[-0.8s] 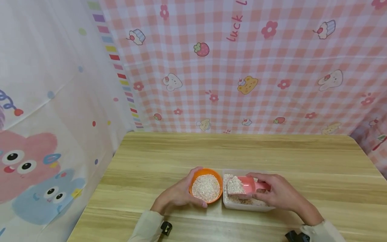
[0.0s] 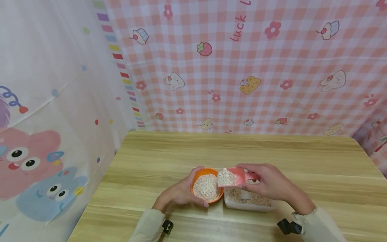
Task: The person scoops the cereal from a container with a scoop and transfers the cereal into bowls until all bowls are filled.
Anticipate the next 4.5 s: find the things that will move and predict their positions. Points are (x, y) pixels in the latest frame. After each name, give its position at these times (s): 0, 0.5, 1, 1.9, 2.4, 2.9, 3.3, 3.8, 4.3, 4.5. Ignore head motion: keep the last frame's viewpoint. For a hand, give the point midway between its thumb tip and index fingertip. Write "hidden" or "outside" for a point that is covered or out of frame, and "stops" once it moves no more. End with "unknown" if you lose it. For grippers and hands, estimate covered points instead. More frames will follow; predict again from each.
pink plastic scoop: (234, 177) (222, 177) (218, 177) (216, 175) (215, 174) (216, 173) (220, 172) (228, 173) (241, 175) (247, 177)
right hand: (235, 175) (221, 174) (215, 174) (211, 173) (211, 172) (212, 171) (217, 170) (226, 171) (240, 173) (247, 175)

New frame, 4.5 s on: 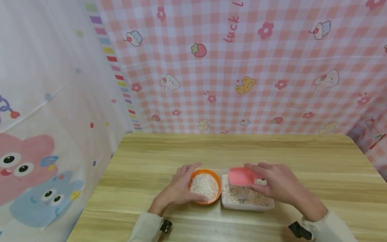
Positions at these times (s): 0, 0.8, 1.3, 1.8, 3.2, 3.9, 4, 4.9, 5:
pink plastic scoop: (243, 177) (254, 182) (256, 184) (254, 185) (240, 186) (239, 185) (238, 185) (242, 185) (242, 185)
left hand: (204, 177) (222, 181) stops
right hand: (243, 175) (252, 180) (252, 181) (251, 182) (234, 184) (234, 183) (235, 183) (241, 183) (241, 183)

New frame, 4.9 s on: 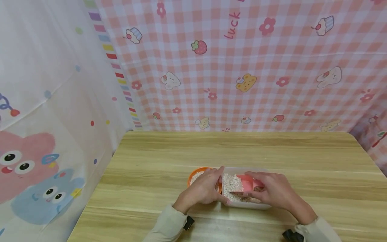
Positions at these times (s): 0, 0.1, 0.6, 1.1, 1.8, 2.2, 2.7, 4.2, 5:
pink plastic scoop: (242, 184) (243, 183) (242, 181) (243, 181) (243, 181) (243, 180) (243, 180) (238, 175) (227, 176)
left hand: (226, 180) (225, 180) (226, 180) (213, 171) (199, 178) (201, 179) stops
right hand: (242, 181) (241, 181) (243, 179) (242, 178) (242, 178) (242, 177) (243, 177) (237, 173) (226, 173)

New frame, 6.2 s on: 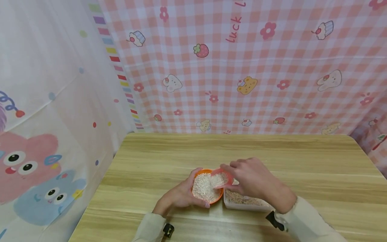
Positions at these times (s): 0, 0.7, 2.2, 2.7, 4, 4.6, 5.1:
pink plastic scoop: (224, 178) (229, 174) (256, 190) (251, 193) (242, 186) stops
left hand: (204, 181) (204, 181) (214, 173) (226, 182) stops
right hand: (221, 176) (227, 173) (253, 190) (247, 192) (237, 186) stops

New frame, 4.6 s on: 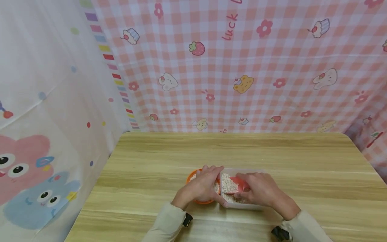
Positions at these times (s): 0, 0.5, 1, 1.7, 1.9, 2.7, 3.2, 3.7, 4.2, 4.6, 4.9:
left hand: (224, 182) (224, 182) (224, 181) (224, 182) (224, 181) (224, 181) (224, 181) (208, 176) (197, 181) stops

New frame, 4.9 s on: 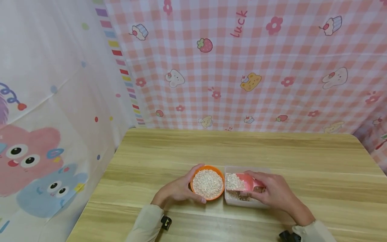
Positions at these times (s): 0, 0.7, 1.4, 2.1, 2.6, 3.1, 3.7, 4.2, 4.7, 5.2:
pink plastic scoop: (242, 182) (245, 177) (228, 173) (219, 177) (218, 177) (217, 176) (219, 172) (222, 167) (243, 167) (255, 178)
left hand: (204, 178) (204, 178) (204, 178) (204, 178) (205, 180) (205, 180) (205, 179) (205, 179) (203, 175) (218, 174)
right hand: (241, 180) (244, 177) (227, 172) (217, 173) (215, 175) (214, 173) (216, 170) (221, 164) (240, 167) (252, 176)

